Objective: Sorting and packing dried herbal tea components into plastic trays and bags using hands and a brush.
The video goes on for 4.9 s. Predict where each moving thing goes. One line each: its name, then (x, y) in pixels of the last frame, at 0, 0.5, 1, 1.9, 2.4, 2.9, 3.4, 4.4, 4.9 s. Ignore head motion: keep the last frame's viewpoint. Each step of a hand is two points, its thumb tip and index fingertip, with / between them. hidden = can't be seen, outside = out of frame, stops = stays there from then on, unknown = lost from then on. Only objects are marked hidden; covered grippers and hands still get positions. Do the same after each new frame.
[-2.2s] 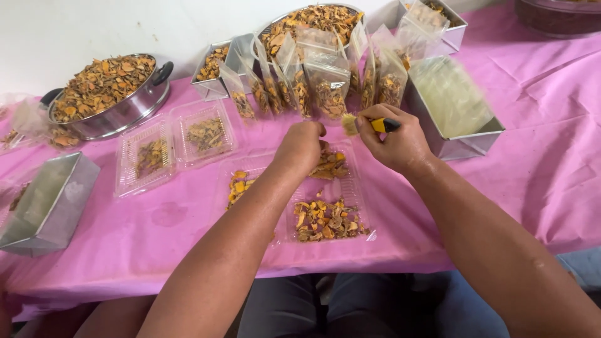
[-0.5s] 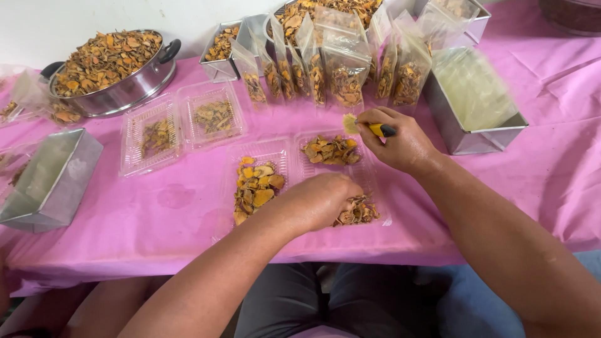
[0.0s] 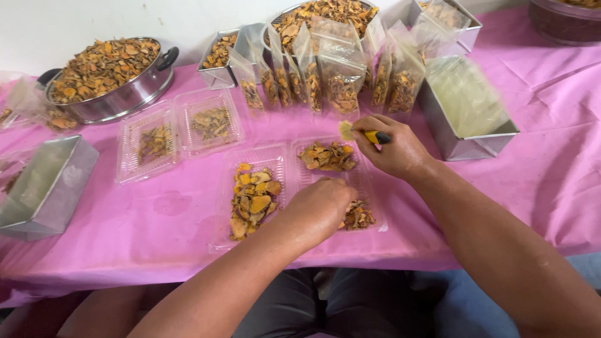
yellow-handled paintbrush: (369, 135) (369, 136) (377, 130) (385, 167) (375, 184) (374, 178) (386, 181) (449, 146) (418, 155)
handful of dried herb slices: hidden hidden (340, 198) (318, 171) (321, 177) (318, 178) (325, 174) (332, 141) hidden
left hand: (343, 213)/(342, 212) (346, 216)/(343, 218) (341, 214)/(344, 204) (327, 184)/(322, 175) (324, 182)/(320, 175) (324, 181)/(322, 171) (323, 175)/(326, 165) (317, 139)/(335, 144) (304, 205)/(318, 213)
right hand: (355, 134)/(352, 131) (354, 134)/(352, 131) (362, 125)/(361, 121) (370, 157)/(361, 157) (366, 177)/(357, 179) (359, 172)/(352, 170) (369, 180)/(361, 177) (436, 133)/(422, 142) (405, 143)/(396, 148)

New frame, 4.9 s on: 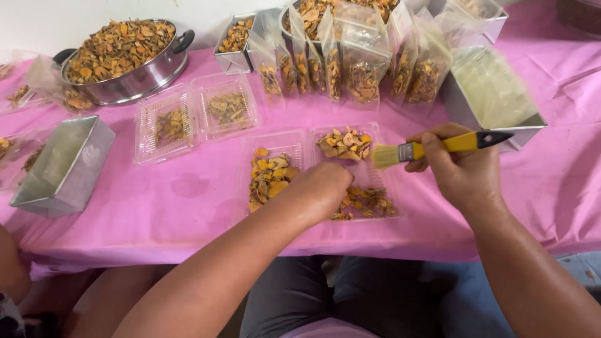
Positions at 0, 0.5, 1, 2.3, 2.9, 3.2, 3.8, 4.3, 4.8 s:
yellow-handled paintbrush: (439, 146) (414, 162) (410, 164) (423, 167) (438, 170) (417, 180) (428, 173) (421, 159) (411, 168)
handful of dried herb slices: hidden hidden hidden hidden (344, 183) (342, 175) (341, 169) stops
left hand: (320, 193)/(334, 201) (339, 203)/(337, 207) (358, 208)/(351, 207) (362, 226)/(359, 210) (352, 197)/(355, 180) (355, 195)/(362, 162) (348, 186)/(350, 149) (352, 187)/(349, 148) (349, 180)/(349, 150)
right hand: (427, 134)/(416, 139) (399, 156)/(395, 164) (396, 155)/(392, 164) (409, 158)/(402, 163) (421, 161)/(412, 161) (400, 171)/(390, 168) (415, 163)/(404, 166) (409, 148)/(394, 151) (400, 158)/(388, 162)

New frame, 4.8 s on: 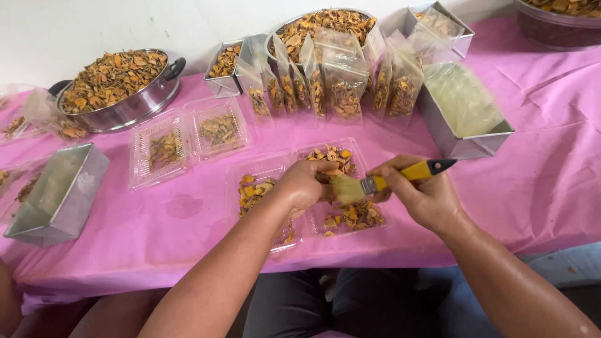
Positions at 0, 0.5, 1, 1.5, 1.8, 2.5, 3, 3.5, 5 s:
yellow-handled paintbrush: (394, 178) (399, 182) (400, 168) (392, 187) (398, 185) (409, 155) (411, 133) (411, 133) (394, 155)
handful of dried herb slices: (328, 179) (327, 180) (330, 184) (325, 176) (326, 178) (333, 180) (332, 140) (343, 150) hidden
left hand: (338, 193)/(337, 164) (335, 189)/(330, 165) (344, 194)/(340, 172) (336, 178)/(331, 160) (338, 179)/(330, 160) (339, 196)/(342, 166) (333, 147)/(342, 136) (341, 152)/(349, 146) (356, 205)/(354, 190)
right hand: (383, 169)/(372, 174) (388, 174)/(377, 179) (389, 157)/(374, 160) (382, 176)/(369, 179) (389, 172)/(374, 176) (397, 145)/(387, 149) (402, 128)/(397, 130) (404, 129)/(396, 132) (383, 154)/(373, 152)

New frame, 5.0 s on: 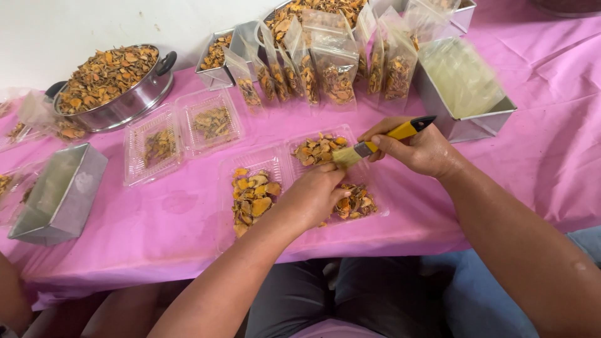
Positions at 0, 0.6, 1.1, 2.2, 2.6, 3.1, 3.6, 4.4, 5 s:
yellow-handled paintbrush: (383, 140) (380, 142) (380, 142) (379, 142) (380, 141) (397, 131) (382, 171) (396, 158) (410, 137)
handful of dried herb slices: hidden hidden hidden hidden hidden (331, 185) (317, 172) (314, 147) (332, 140)
left hand: (347, 193)/(346, 178) (353, 202)/(354, 198) (353, 213)/(358, 205) (334, 215)/(350, 202) (339, 215)/(336, 215) (332, 204)/(342, 191) (325, 192)/(331, 166) (320, 154)/(314, 139) (330, 148)/(338, 141)
right hand: (371, 139)/(362, 138) (370, 141)/(360, 140) (370, 142)/(361, 141) (368, 143)/(359, 140) (370, 142)/(360, 140) (385, 126)/(375, 125) (368, 163)/(359, 165) (383, 150)/(375, 152) (399, 131)/(392, 130)

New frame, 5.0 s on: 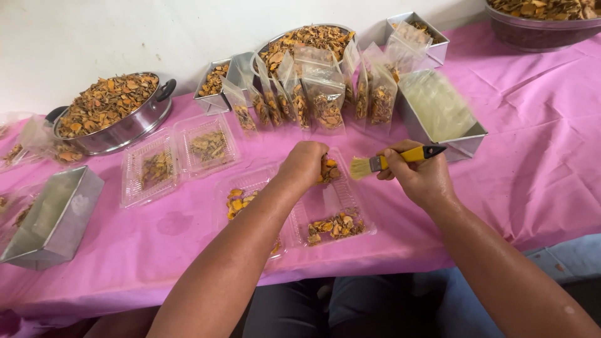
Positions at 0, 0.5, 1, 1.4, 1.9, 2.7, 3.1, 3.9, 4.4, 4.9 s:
yellow-handled paintbrush: (397, 159) (389, 165) (382, 169) (381, 172) (382, 172) (382, 169) (381, 170) (389, 187) (378, 194) (393, 176)
left hand: (324, 169)/(331, 162) (314, 183)/(330, 175) (340, 216)/(351, 214) (341, 223)/(354, 226) (336, 222)/(353, 225) (318, 243)/(343, 225) (327, 238)/(335, 233) (327, 214)/(329, 202) (328, 207)/(326, 194) (325, 204)/(325, 186)
right hand: (386, 153)/(381, 152) (379, 161)/(371, 159) (371, 166)/(364, 164) (372, 167)/(365, 166) (372, 167)/(366, 166) (372, 167)/(365, 166) (371, 167)/(364, 165) (371, 183)/(361, 181) (368, 188)/(360, 190) (381, 167)/(369, 170)

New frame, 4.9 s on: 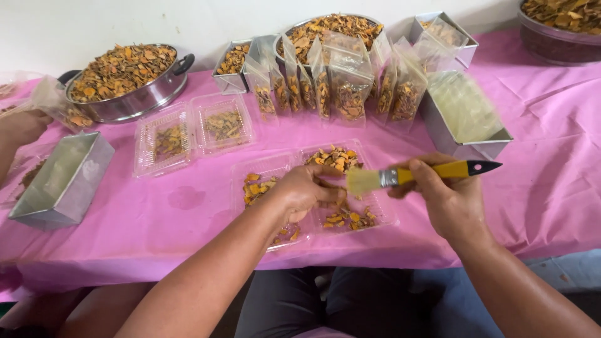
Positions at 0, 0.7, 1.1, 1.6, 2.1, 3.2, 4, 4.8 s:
yellow-handled paintbrush: (421, 174) (415, 158) (407, 134) (398, 143) stops
handful of dried herb slices: (332, 184) (333, 156) (338, 143) hidden hidden hidden hidden hidden
left hand: (343, 195)/(343, 178) (346, 162)/(341, 144) (343, 149)/(347, 126) (337, 160)/(345, 147) (347, 219)/(359, 223) (348, 217)/(373, 217) (359, 215)/(376, 217) (328, 233)/(357, 226)
right hand: (410, 163)/(396, 165) (396, 147)/(384, 146) (388, 131)/(389, 129) (387, 141)/(383, 140) stops

